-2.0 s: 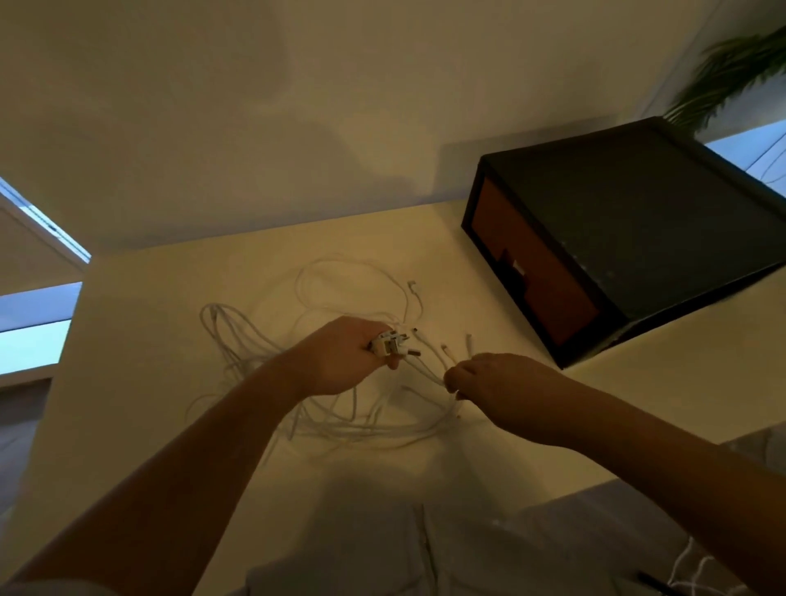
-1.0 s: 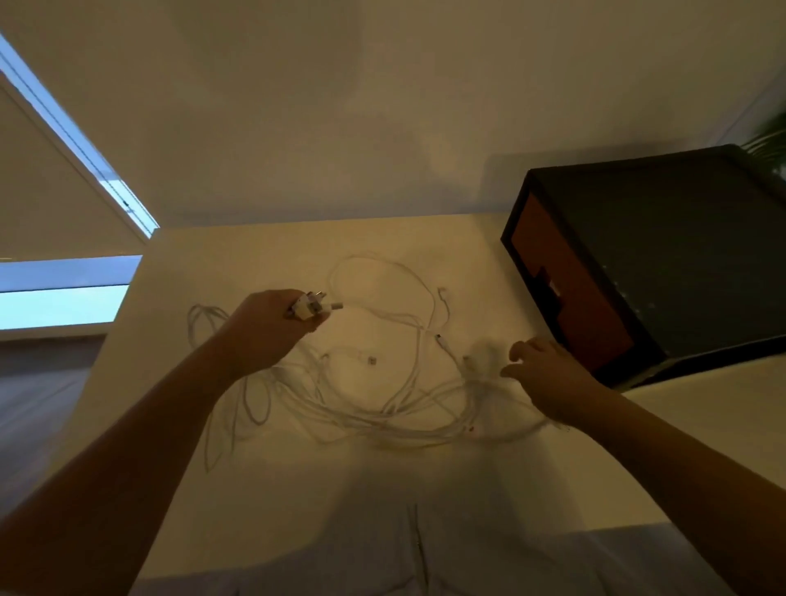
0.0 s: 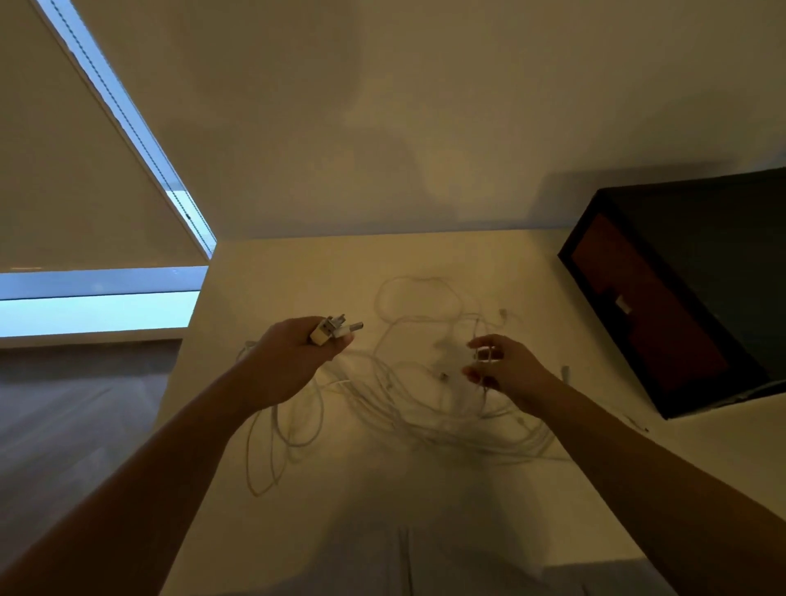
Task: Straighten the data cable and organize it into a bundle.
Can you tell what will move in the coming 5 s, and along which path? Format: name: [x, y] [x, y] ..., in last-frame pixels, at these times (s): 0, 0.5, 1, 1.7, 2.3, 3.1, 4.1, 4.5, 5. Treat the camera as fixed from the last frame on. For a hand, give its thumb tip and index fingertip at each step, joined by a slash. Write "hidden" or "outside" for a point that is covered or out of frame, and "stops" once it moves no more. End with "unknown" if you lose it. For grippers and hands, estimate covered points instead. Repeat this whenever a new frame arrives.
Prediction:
bundle of white data cables: [366, 403] [327, 400] [312, 391] [307, 370] [305, 377] [308, 388] [299, 389] [297, 387] [292, 381]
thin white data cable: [473, 338] [480, 293] [442, 305] [436, 337] [440, 331] [458, 285] [397, 308] stops
left hand: [347, 331]/[329, 352] [329, 305]/[305, 331] [320, 286]/[300, 313] [321, 274]/[293, 311] [304, 264]/[287, 304] [302, 277]/[293, 286] [318, 258]/[321, 273] [313, 252]/[322, 260] [295, 240]/[316, 248]
right hand: [473, 369]/[469, 352] [462, 260]/[464, 207] [458, 374]/[459, 349] [417, 392]/[425, 382] [429, 333]/[418, 344] [462, 200]/[433, 197] [316, 295]/[309, 316] [317, 289]/[314, 326] [310, 293]/[313, 325]

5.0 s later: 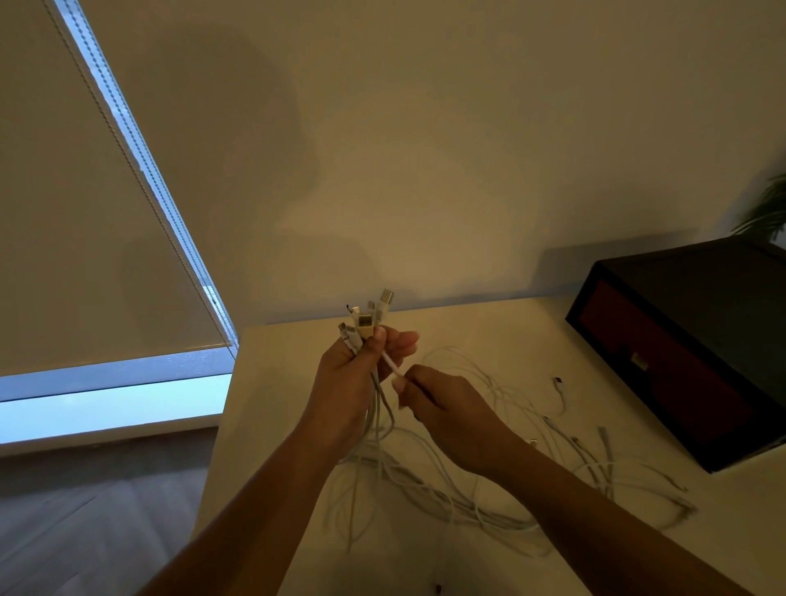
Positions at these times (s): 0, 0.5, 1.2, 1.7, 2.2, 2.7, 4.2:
bundle of white data cables: [391, 467] [393, 469] [394, 464] [389, 464] [375, 462] [387, 468] [377, 457]
thin white data cable: [473, 381] [473, 381] [448, 366] [443, 360] [483, 342] [438, 358] [494, 270]
left hand: [379, 329]/[402, 336] [365, 316]/[383, 326] [355, 313]/[377, 319] [325, 292]/[345, 301] [284, 274]/[306, 286] [380, 305]/[399, 324] [306, 281]/[324, 287]
right hand: [396, 377]/[399, 408] [398, 373]/[404, 395] [415, 365]/[431, 388] [446, 358]/[461, 381] [490, 345]/[507, 360] [441, 355]/[465, 363] [526, 286]/[536, 317]

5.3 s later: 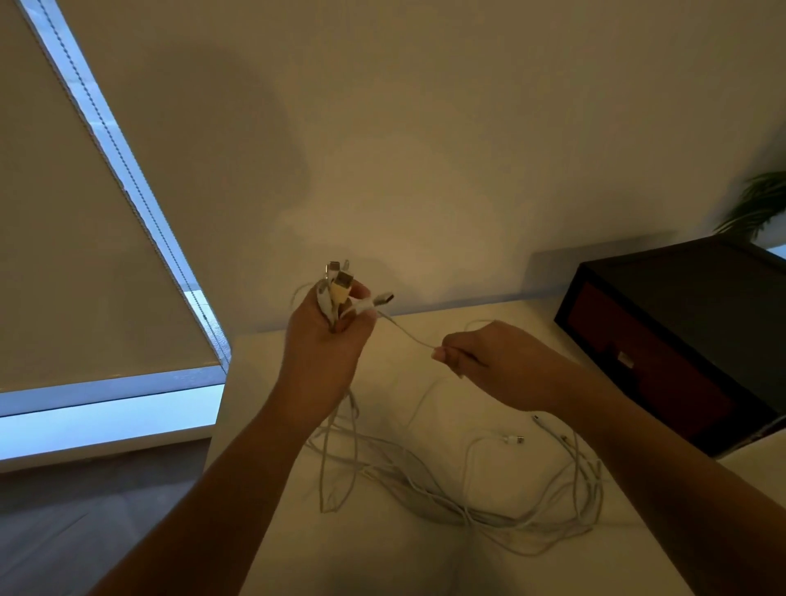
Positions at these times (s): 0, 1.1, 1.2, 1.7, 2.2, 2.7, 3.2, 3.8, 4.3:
thin white data cable: [432, 349] [437, 337] [443, 334] [488, 332] [463, 333] [452, 327] [471, 326] [467, 306] [422, 344]
left hand: [375, 306]/[374, 297] [389, 325]/[407, 339] [370, 307]/[387, 320] [312, 289]/[331, 296] [377, 310]/[391, 278] [390, 309]/[400, 322] [366, 308]/[379, 317] [343, 300]/[360, 309] [346, 297]/[361, 306]
right hand: [438, 349]/[463, 365] [434, 335]/[442, 359] [445, 335]/[452, 359] [498, 331]/[505, 360] [459, 326]/[479, 371] [458, 318]/[479, 351] [483, 322]/[497, 350] [473, 327]/[470, 327] [422, 361]/[412, 342]

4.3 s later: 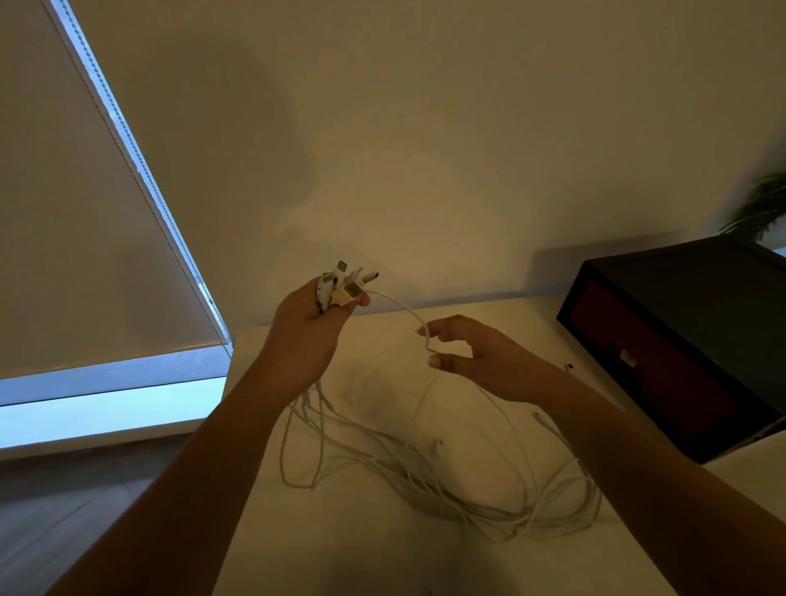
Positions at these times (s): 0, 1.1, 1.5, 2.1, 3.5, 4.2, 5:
bundle of white data cables: [383, 452] [395, 458] [394, 454] [396, 459] [396, 463] [392, 457] [394, 465]
thin white data cable: [426, 338] [445, 332] [462, 326] [424, 336] [460, 330] [461, 341] [459, 367]
left hand: [350, 290]/[366, 299] [399, 341]/[416, 351] [368, 329]/[379, 331] [395, 326]/[396, 335] [439, 336]/[447, 336] [357, 280]/[372, 295] [420, 345]/[438, 326]
right hand: [426, 356]/[416, 337] [447, 324]/[446, 350] [475, 322]/[477, 349] [419, 333]/[432, 358] [453, 318]/[461, 352] [485, 349]/[504, 379] [473, 357]/[493, 393]

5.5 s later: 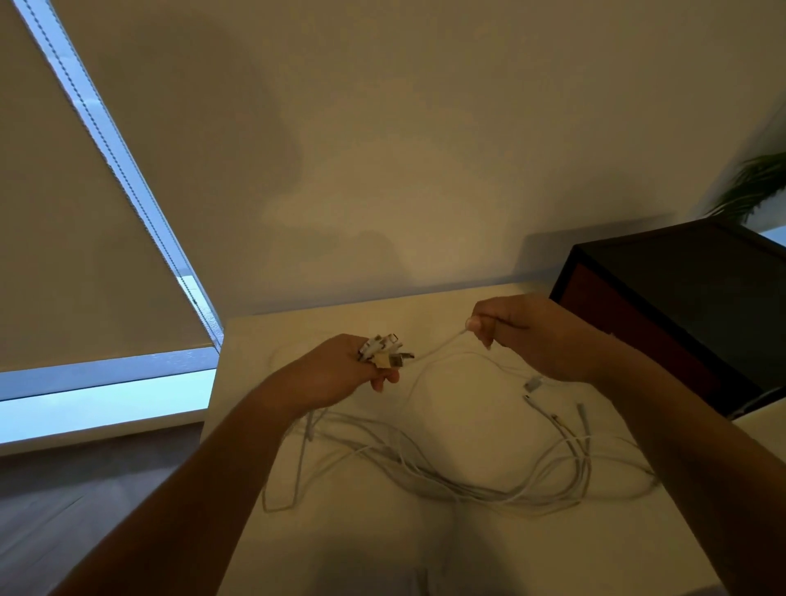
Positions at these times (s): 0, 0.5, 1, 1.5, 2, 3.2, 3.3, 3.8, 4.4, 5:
thin white data cable: [452, 340] [453, 344] [449, 346] [450, 339] [455, 336] [451, 346] [445, 354] [448, 358] [452, 356] [462, 357]
left hand: [387, 363]/[395, 378] [356, 357]/[362, 375] [371, 369]/[383, 383] [360, 346]/[371, 346] [393, 338]/[405, 350] [392, 359]/[408, 376] [406, 359]/[417, 377] [396, 372]/[404, 380] [385, 358]/[390, 356] [383, 365]/[395, 373]
right hand: [467, 315]/[490, 345] [486, 324]/[510, 347] [467, 326]/[486, 346] [493, 315]/[513, 341] [469, 329]/[488, 358] [460, 332]/[461, 357] [449, 341]/[443, 364] [464, 346]/[460, 367] [485, 348]/[482, 370] [495, 346]/[512, 373]

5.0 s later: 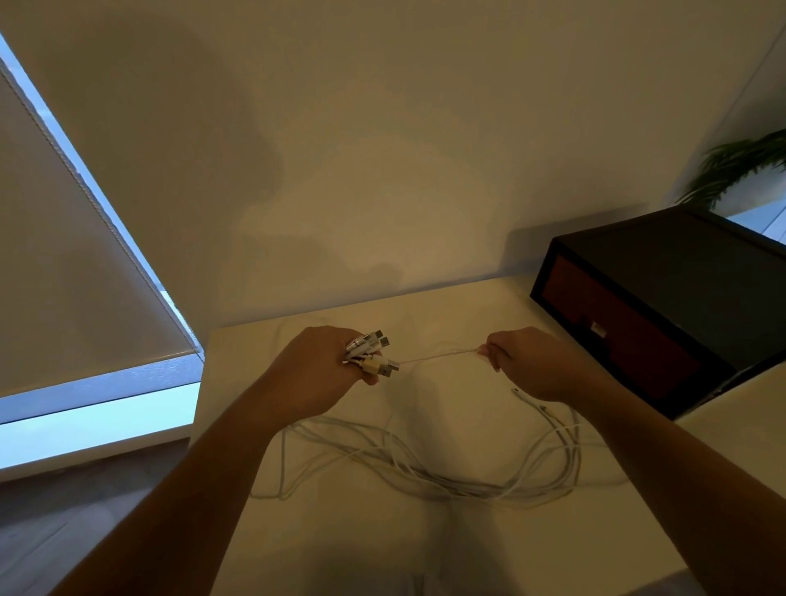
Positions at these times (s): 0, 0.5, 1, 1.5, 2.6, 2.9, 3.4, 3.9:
bundle of white data cables: [375, 445] [369, 441] [365, 444] [368, 447] [368, 439] [342, 434] [345, 428] [368, 379]
thin white data cable: [448, 355] [435, 357] [424, 386] [426, 385] [427, 369] [402, 392] [378, 444] [395, 413]
left hand: [370, 368]/[382, 375] [336, 357]/[350, 357] [342, 355]/[352, 366] [347, 354]/[355, 368] [348, 342]/[358, 346] [292, 267]/[278, 302] [313, 206]/[287, 275] [211, 161]/[209, 240]
right hand: [480, 342]/[499, 368] [483, 356]/[478, 375] [484, 420]/[466, 406] [472, 406]/[464, 403] [492, 371]/[476, 385] [474, 398]/[462, 367] [291, 382]/[318, 390] [366, 361]/[387, 374]

